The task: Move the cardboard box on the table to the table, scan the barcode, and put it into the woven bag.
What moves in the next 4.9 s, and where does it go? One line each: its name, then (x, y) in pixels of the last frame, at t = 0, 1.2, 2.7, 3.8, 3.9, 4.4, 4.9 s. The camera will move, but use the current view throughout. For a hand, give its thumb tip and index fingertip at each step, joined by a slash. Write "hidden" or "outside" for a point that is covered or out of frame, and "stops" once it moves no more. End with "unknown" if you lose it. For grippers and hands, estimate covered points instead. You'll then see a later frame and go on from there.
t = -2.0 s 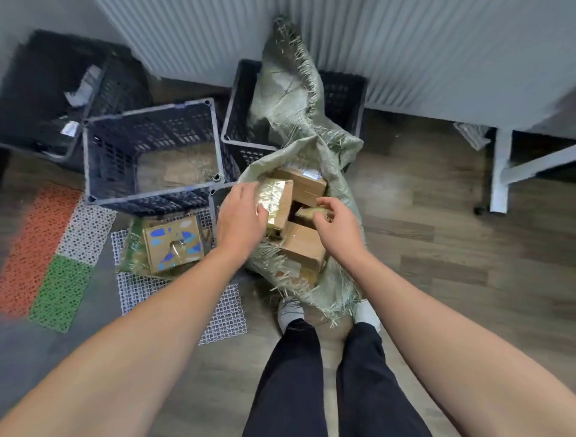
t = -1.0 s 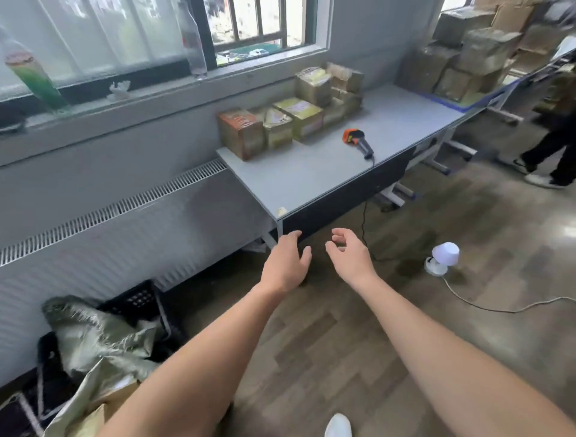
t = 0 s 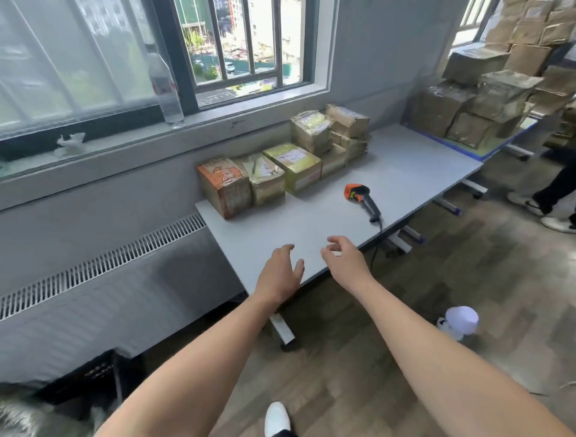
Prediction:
orange-printed cardboard box: (224, 187) (222, 177) (254, 224) (289, 209) (299, 201) (306, 206) (304, 212)
left hand: (301, 258)/(290, 242) (220, 173)/(204, 173) (253, 228)/(240, 221) (290, 209)/(275, 203) (301, 197)/(288, 193) (312, 207)/(296, 203) (316, 214)/(299, 210)
right hand: (323, 246)/(327, 237) (234, 167)/(240, 161) (265, 227)/(271, 213) (310, 204)/(305, 199) (321, 198)/(314, 189) (326, 200)/(321, 199) (327, 203)/(320, 205)

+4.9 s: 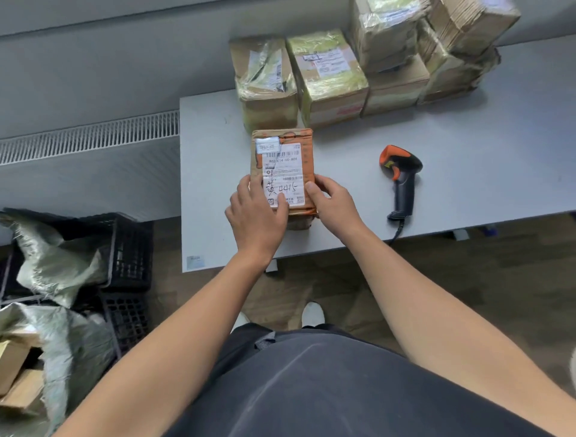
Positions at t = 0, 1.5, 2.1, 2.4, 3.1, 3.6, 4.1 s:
orange-printed cardboard box: (284, 175) (285, 160) (234, 180) (224, 181) (248, 169) (307, 138) (307, 138)
black and orange barcode scanner: (401, 177) (354, 145) (310, 175) (299, 180) (321, 158) (382, 173) (389, 153)
left hand: (280, 195)/(261, 176) (283, 161)/(279, 144) (252, 187)/(243, 168) (253, 187)/(243, 167) (267, 161)/(260, 142) (359, 167)/(357, 159) (343, 149)/(338, 136)
right hand: (311, 181)/(307, 176) (341, 155)/(346, 152) (293, 185)/(296, 192) (283, 193)/(284, 204) (306, 167)/(313, 163) (390, 172)/(398, 168) (386, 140)/(388, 129)

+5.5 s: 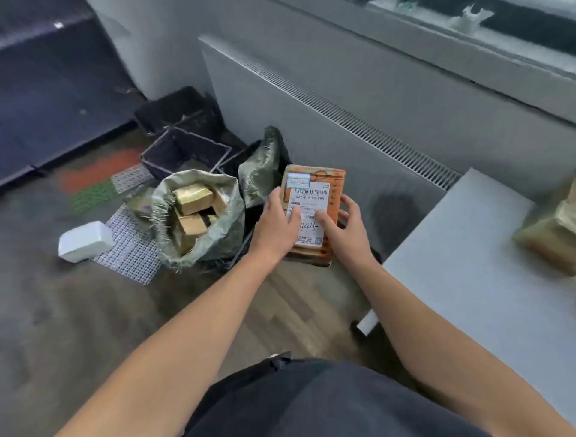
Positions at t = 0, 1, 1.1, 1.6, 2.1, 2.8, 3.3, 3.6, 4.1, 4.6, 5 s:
orange-printed cardboard box: (311, 212) (173, 176) (176, 173) (180, 186) (196, 194) (182, 208) (190, 200) (191, 196) (196, 200) (193, 194) (191, 190)
green woven bag: (198, 219) (198, 219) (198, 219) (198, 219) (198, 219) (202, 216) (186, 206) (184, 203) (179, 195) (166, 182) (166, 182)
left hand: (295, 205)/(283, 188) (167, 183)/(149, 174) (171, 181)/(154, 173) (178, 196)/(164, 187) (175, 222)/(167, 216) (155, 232)/(141, 219) (144, 225)/(143, 218) (155, 222)/(155, 216) (174, 206)/(172, 201) (180, 194)/(172, 195) (198, 161)/(198, 156)
right hand: (316, 211)/(337, 195) (181, 179)/(200, 169) (185, 177)/(201, 167) (190, 192)/(197, 182) (206, 196)/(215, 190) (190, 206)/(194, 206) (195, 194)/(198, 195) (194, 188)/(197, 182) (185, 196)/(198, 190) (195, 187)/(205, 186) (217, 161)/(227, 162)

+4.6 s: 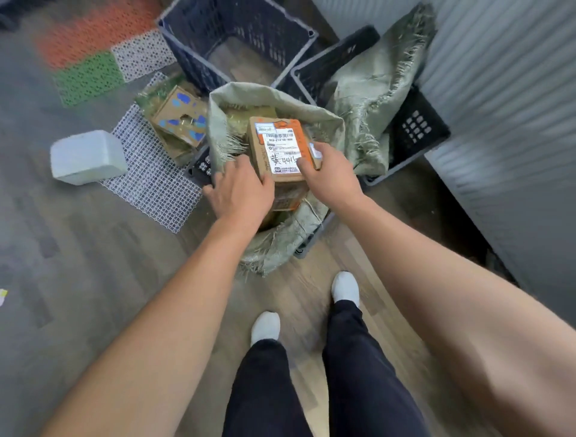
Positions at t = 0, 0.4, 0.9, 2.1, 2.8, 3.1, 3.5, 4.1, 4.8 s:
orange-printed cardboard box: (281, 158) (276, 146) (276, 146) hidden hidden hidden hidden hidden hidden
left hand: (268, 169)/(248, 163) (423, 168)/(400, 129) unknown
right hand: (300, 157)/(312, 148) (494, 185)/(489, 171) unknown

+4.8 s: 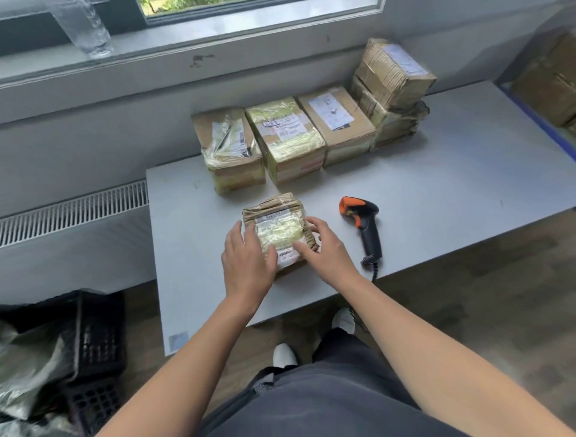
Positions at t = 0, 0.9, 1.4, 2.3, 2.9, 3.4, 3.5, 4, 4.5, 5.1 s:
small cardboard box with yellow tape: (279, 232) (283, 230) (287, 232) (273, 235) (273, 235) (273, 235) (273, 235) (285, 233) (243, 252) outside
black and orange barcode scanner: (364, 225) (360, 223) (334, 213) (304, 232) (363, 206) (377, 212) (380, 211) (379, 206) (379, 206) hidden
left hand: (270, 246)/(250, 226) (358, 220)/(355, 205) (281, 230)/(278, 210) (248, 249)/(238, 232) (335, 211)/(330, 193) (366, 212)/(359, 196) (364, 205)/(356, 191) (273, 216)/(249, 206) (238, 275)/(206, 265) outside
right hand: (295, 242)/(306, 219) (355, 229)/(365, 222) (328, 228)/(328, 222) (298, 246)/(301, 255) (362, 209)/(364, 208) (394, 216)/(391, 218) (393, 207)/(392, 209) (299, 201)/(309, 191) (253, 264)/(254, 234) outside

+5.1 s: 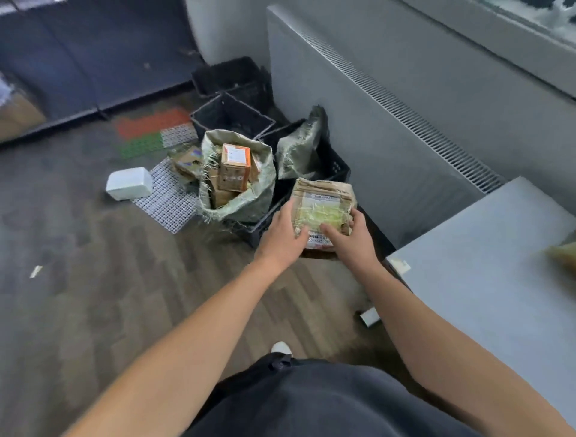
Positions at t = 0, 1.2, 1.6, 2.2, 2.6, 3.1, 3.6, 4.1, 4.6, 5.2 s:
small cardboard box with yellow tape: (321, 214) (257, 167) (220, 172) (221, 190) (222, 191) (241, 184) (250, 188) (252, 188) (250, 169) (250, 169)
green woven bag: (237, 178) (237, 178) (237, 178) (240, 167) (242, 172) (239, 173) (237, 171) (236, 170) (232, 161) (232, 161)
left hand: (307, 224)/(293, 195) (246, 166)/(228, 160) (209, 173)/(196, 168) (212, 193)/(204, 188) (213, 196)/(206, 190) (232, 188)/(224, 183) (245, 193)/(237, 192) (244, 189)/(235, 191) (246, 166)/(239, 165) (323, 136)/(321, 130)
right hand: (323, 225)/(343, 206) (257, 165)/(270, 155) (240, 164)/(250, 164) (244, 192)/(243, 188) (246, 201)/(248, 190) (267, 211)/(268, 209) (263, 206)/(264, 207) (266, 201)/(270, 195) (259, 179)/(267, 172) (337, 152)/(353, 152)

